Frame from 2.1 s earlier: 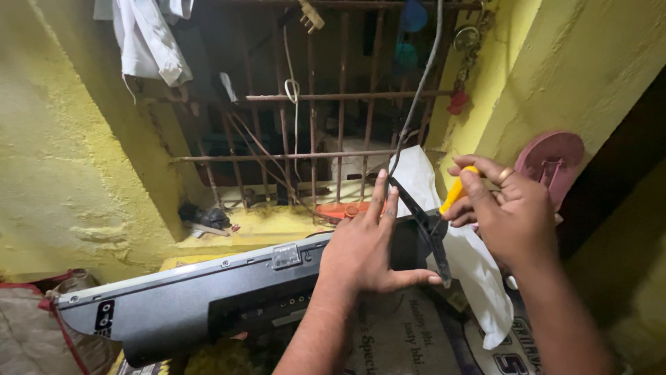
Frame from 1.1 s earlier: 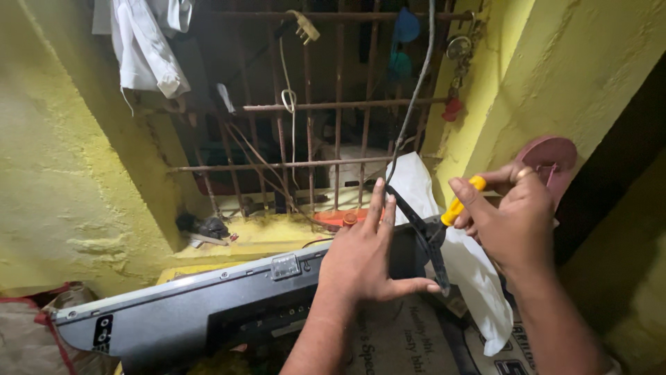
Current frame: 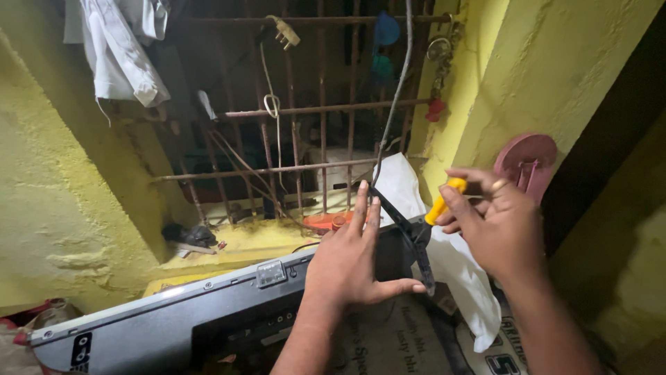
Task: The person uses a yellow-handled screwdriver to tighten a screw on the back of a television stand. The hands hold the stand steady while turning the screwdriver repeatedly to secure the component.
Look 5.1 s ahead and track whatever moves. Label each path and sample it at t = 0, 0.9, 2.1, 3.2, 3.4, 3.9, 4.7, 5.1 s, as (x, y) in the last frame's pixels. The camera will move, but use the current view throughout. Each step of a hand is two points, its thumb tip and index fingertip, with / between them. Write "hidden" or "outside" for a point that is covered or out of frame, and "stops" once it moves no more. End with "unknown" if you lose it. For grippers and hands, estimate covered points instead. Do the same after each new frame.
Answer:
left hand: (422, 295)/(367, 199) (422, 296)/(367, 199) (421, 291)/(387, 199) (421, 295)/(389, 200) stops
right hand: (448, 191)/(450, 172) (437, 192)/(436, 177) (438, 188)/(444, 176) (455, 177)/(443, 169) (449, 183)/(442, 167) (437, 182)/(437, 165) (432, 186)/(435, 172) (442, 189)/(441, 175)

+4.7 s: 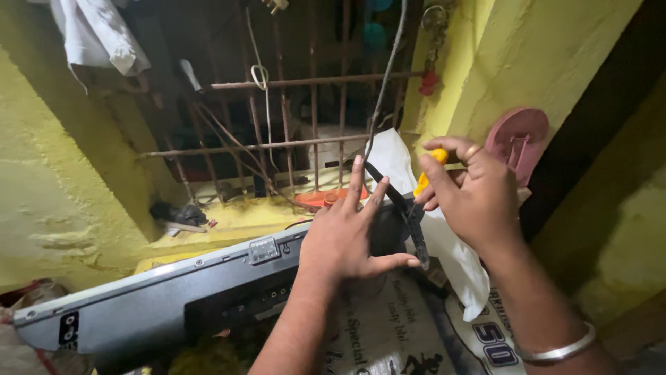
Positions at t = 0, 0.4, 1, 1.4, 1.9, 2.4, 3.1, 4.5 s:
yellow-handled screwdriver: (426, 178) (428, 178) (440, 178) (435, 186) (430, 176) stops
left hand: (415, 268)/(381, 178) (414, 269)/(382, 180) (415, 269)/(386, 180) (416, 270)/(384, 180) (412, 266)/(389, 187) stops
right hand: (425, 160)/(428, 146) (435, 164)/(435, 150) (456, 156)/(447, 132) (427, 167)/(441, 156) (436, 154)/(432, 138) (440, 157)/(431, 143) (432, 162)/(434, 143) (440, 159)/(433, 146)

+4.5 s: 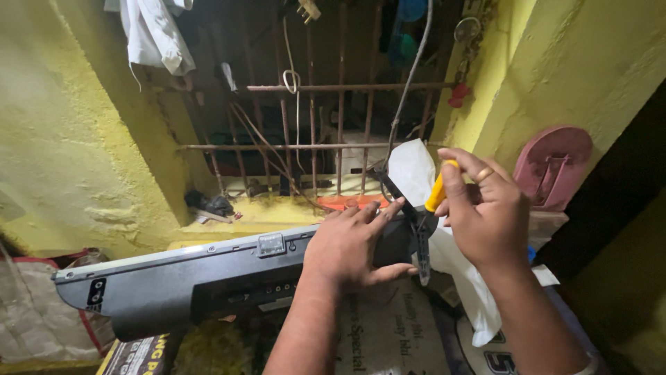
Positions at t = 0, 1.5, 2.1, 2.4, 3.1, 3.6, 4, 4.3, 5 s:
right hand: (447, 169)/(443, 155) (458, 167)/(443, 158) (436, 170)/(455, 142) (452, 168)/(439, 155) (446, 175)/(440, 157) (437, 176)/(446, 152) (440, 178)/(466, 168) (439, 175)/(443, 162) (447, 173)/(451, 160)

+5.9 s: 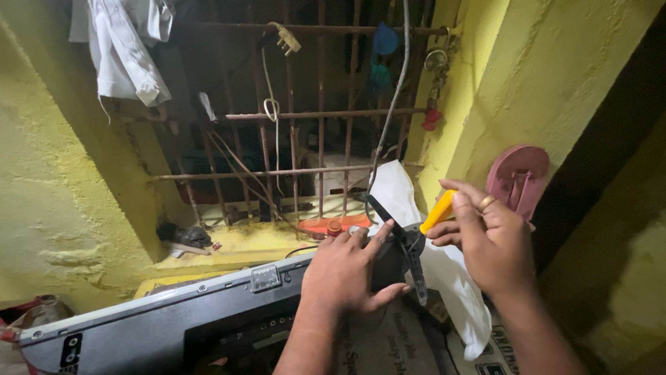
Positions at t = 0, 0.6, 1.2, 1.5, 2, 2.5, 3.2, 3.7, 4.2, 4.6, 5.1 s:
left hand: (405, 292)/(388, 217) (404, 290)/(387, 217) (399, 286)/(386, 218) (396, 285)/(387, 214) (396, 287)/(375, 210) (396, 286)/(364, 223) stops
right hand: (457, 197)/(441, 184) (444, 201)/(444, 190) (441, 203)/(457, 188) (453, 198)/(442, 184) (433, 203)/(449, 186) (435, 201)/(453, 197) (436, 200)/(455, 196) (438, 200)/(439, 179) (432, 195)/(436, 184) (431, 199)/(430, 182) (431, 195)/(435, 176)

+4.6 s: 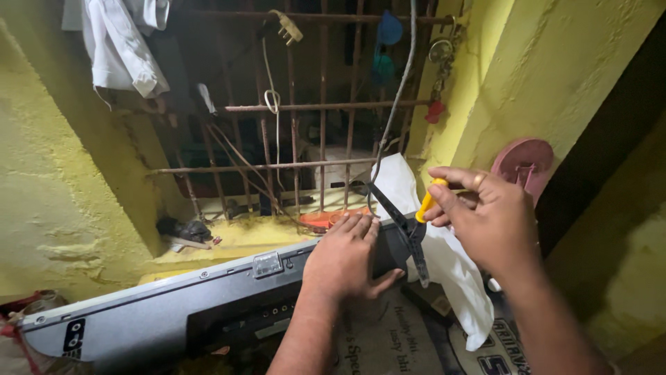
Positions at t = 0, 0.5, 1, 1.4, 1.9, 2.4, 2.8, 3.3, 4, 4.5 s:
right hand: (433, 189)/(433, 172) (434, 185)/(437, 166) (434, 184)/(454, 184) (445, 182)/(441, 169) (440, 178)/(436, 165) (430, 182)/(449, 181) (437, 183)/(433, 176) (432, 191)/(441, 177) (438, 188)/(445, 179) (449, 177)/(448, 169)

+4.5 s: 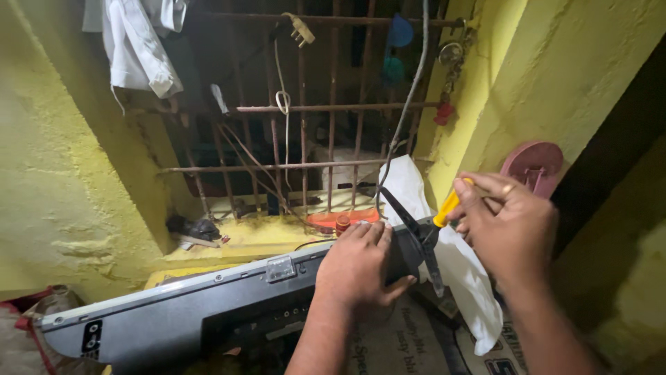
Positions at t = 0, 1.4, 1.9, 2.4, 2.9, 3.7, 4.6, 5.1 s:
right hand: (460, 182)/(460, 175) (462, 196)/(463, 181) (454, 190)/(455, 176) (445, 193)/(463, 188) (461, 188)/(462, 177) (448, 194)/(464, 190) (442, 194)/(459, 188) (439, 194)/(457, 188)

